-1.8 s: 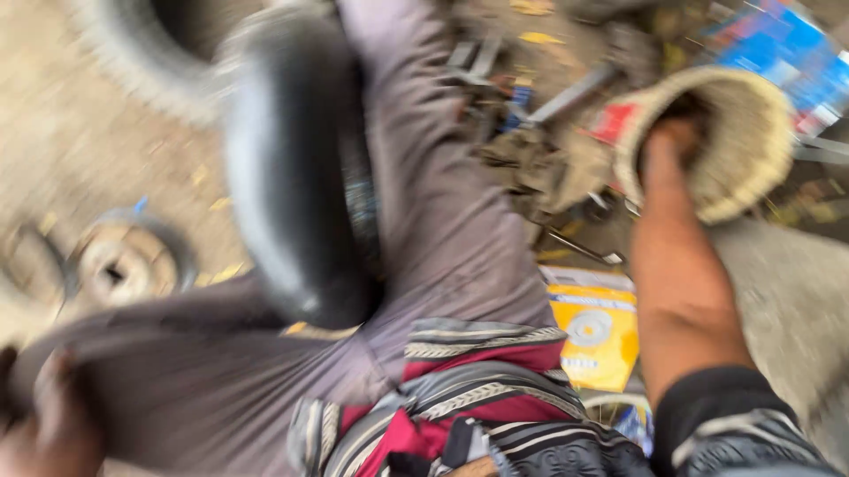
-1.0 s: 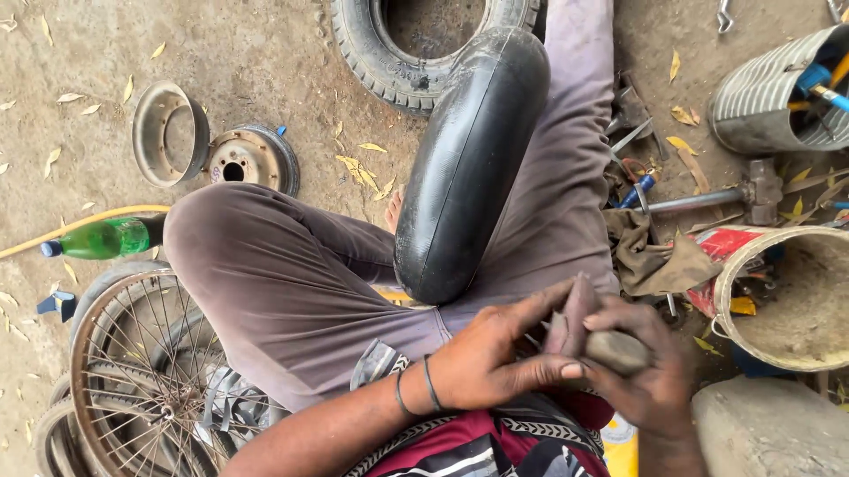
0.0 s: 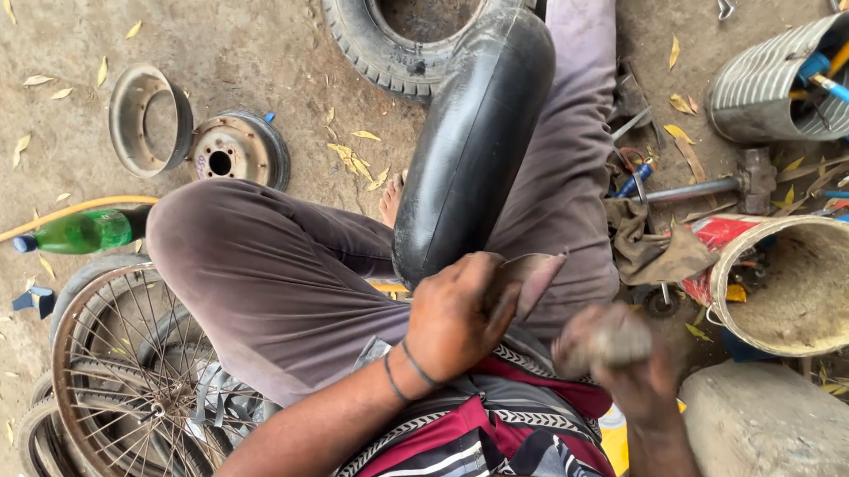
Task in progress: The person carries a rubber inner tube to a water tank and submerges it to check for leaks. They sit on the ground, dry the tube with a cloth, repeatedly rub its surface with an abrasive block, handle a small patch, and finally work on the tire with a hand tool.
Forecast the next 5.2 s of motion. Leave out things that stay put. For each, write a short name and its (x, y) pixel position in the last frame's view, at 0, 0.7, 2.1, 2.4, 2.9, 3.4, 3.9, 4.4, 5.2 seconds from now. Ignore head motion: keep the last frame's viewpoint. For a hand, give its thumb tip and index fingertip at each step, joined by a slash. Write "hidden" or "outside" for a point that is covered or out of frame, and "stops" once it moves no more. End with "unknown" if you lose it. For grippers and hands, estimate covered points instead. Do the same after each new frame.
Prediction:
black rubber inner tube: (474, 146) (474, 146) (474, 146) (482, 127) (463, 98) (458, 145) (464, 155) (477, 154) (474, 153)
sandpaper-wrapped abrasive block: (604, 338) (592, 289) (580, 290) (602, 265) (627, 263) (619, 169) (548, 153) (643, 46) (640, 60)
left hand: (515, 289)/(501, 264) (532, 337)/(568, 271) (560, 365)/(554, 310) (496, 239)/(407, 152) (431, 130)/(386, 14) (449, 168)/(460, 55) (530, 66)/(509, 85) (515, 75)/(492, 88) (503, 77)/(510, 74)
right hand: (611, 366)/(576, 337) (619, 265)/(607, 252) (568, 309)/(630, 220) (596, 256)/(676, 195) (626, 247)/(632, 222) (615, 158)/(629, 134) (559, 131)/(590, 84) (626, 35)/(656, 8) (622, 34)/outside

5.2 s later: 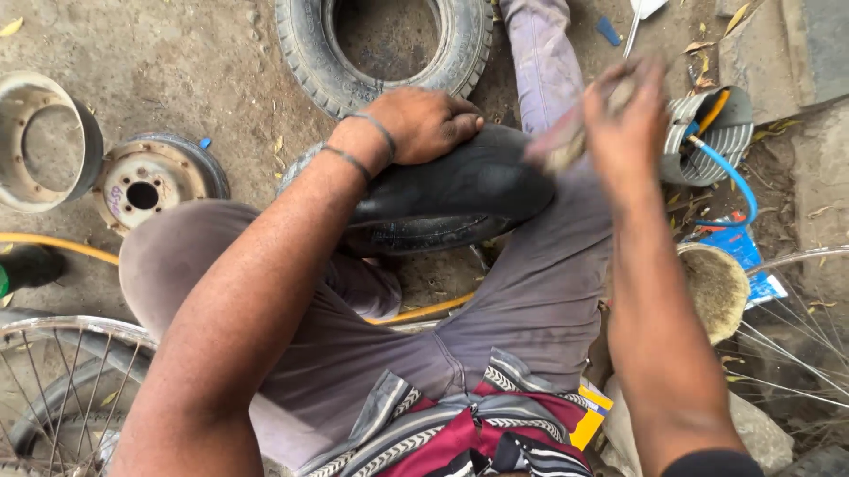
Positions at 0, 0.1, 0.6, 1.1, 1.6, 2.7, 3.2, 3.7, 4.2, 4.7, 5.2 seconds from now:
black rubber inner tube: (438, 186) (425, 185) (430, 182) (431, 186) (420, 187) (417, 191) (429, 187) (425, 186) (422, 189) (434, 185) (423, 188)
sandpaper-wrapped abrasive block: (586, 119) (503, 221) (521, 153) (572, 124) (477, 220) (469, 220) (555, 107) (531, 162) (496, 206) (583, 116) (499, 217)
right hand: (574, 98)/(604, 71) (514, 178)/(539, 140) (532, 126)/(547, 99) (568, 87)/(597, 58) (508, 164)/(537, 122) (488, 170)/(510, 148) (553, 80)/(575, 68) (554, 122)/(571, 104) (513, 155)/(544, 132) (586, 98)/(602, 88) (557, 138)/(576, 110)

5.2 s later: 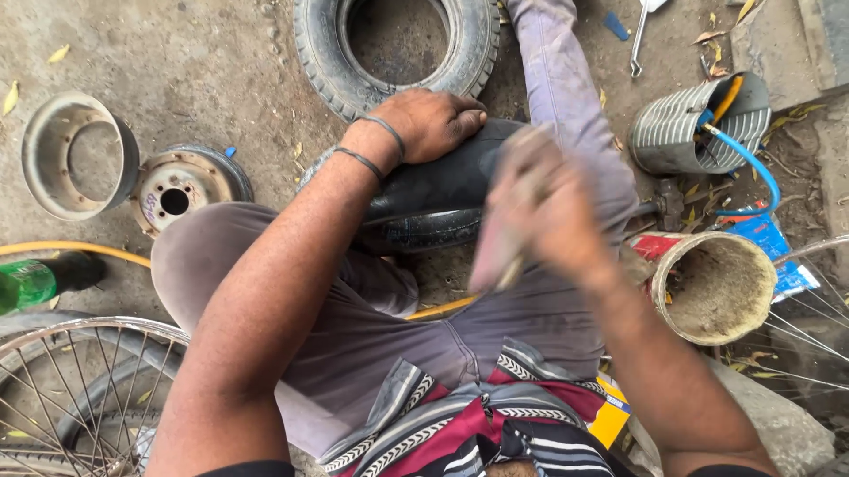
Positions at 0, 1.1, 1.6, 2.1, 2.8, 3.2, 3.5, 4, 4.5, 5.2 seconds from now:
sandpaper-wrapped abrasive block: (511, 212) (509, 214) (560, 140) (589, 125) (590, 115) (582, 137) (585, 108) (521, 197) (534, 145) (519, 157)
right hand: (566, 130)/(585, 103) (544, 152)/(550, 135) (570, 105)/(593, 87) (593, 95)/(610, 79) (599, 74)/(624, 70) (600, 100)/(612, 80) (586, 88)/(599, 83) (571, 115)/(582, 98) (544, 110)/(551, 87) (533, 111)/(548, 87)

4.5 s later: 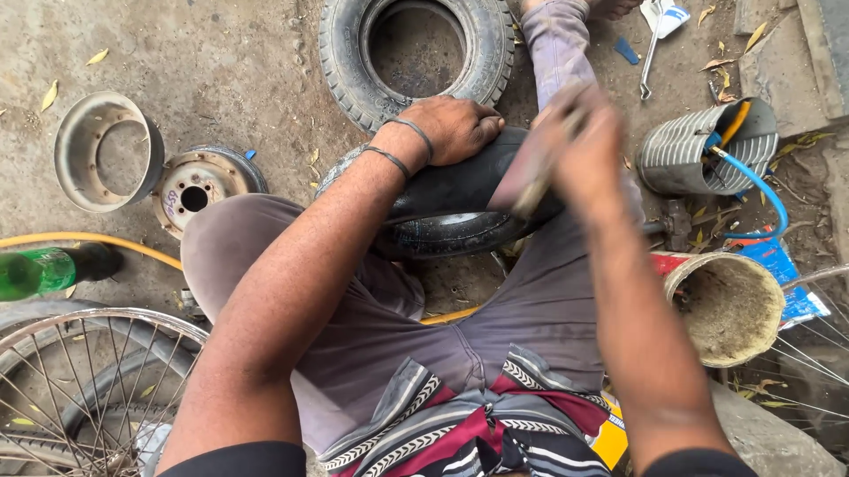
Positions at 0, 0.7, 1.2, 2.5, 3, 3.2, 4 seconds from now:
sandpaper-wrapped abrasive block: (541, 159) (526, 169) (580, 121) (514, 215) (568, 135) (514, 220) (528, 207)
right hand: (551, 125)/(559, 104) (541, 126)/(556, 104) (585, 103)/(596, 98) (523, 177)/(534, 159) (578, 110)/(588, 101) (558, 153)/(564, 126) (545, 158)/(555, 147)

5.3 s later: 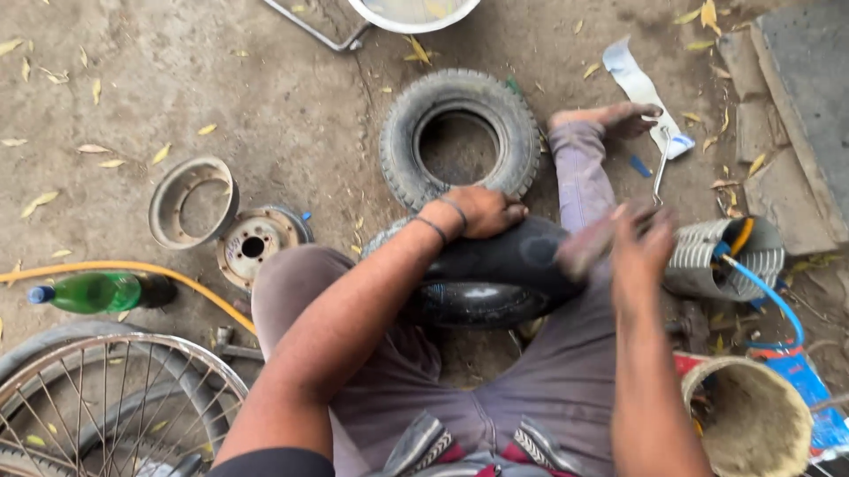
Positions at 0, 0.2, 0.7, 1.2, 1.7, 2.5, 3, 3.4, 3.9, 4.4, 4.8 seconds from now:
sandpaper-wrapped abrasive block: (604, 238) (556, 265) (612, 234) (531, 303) (583, 228) (602, 230) (563, 273) (539, 289) (554, 252) (604, 220) (593, 245)
right hand: (615, 216)/(624, 218) (576, 234)/(587, 222) (612, 220)/(618, 219) (539, 266)/(553, 260) (588, 215)/(595, 210) (611, 211)/(620, 206) (575, 243)/(586, 223) (559, 248)/(568, 238) (566, 223)/(574, 213) (609, 211)/(621, 200) (606, 210)/(614, 203)

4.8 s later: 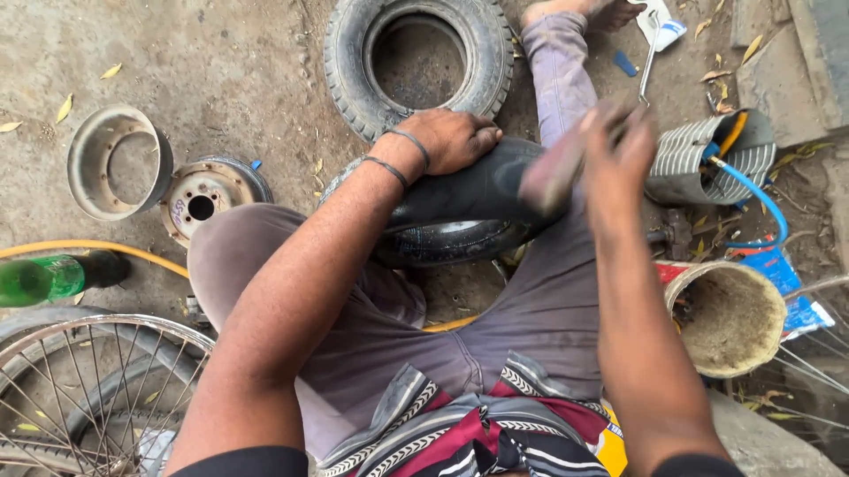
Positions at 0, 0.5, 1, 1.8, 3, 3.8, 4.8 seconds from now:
sandpaper-wrapped abrasive block: (568, 162) (519, 208) (579, 131) (580, 144) (535, 209) (502, 231) (574, 138)
right hand: (581, 119)/(591, 110) (558, 148)/(564, 132) (586, 109)/(595, 105) (595, 107)/(608, 102) (571, 144)/(593, 122) (511, 197)/(524, 188) (586, 98)/(596, 94)

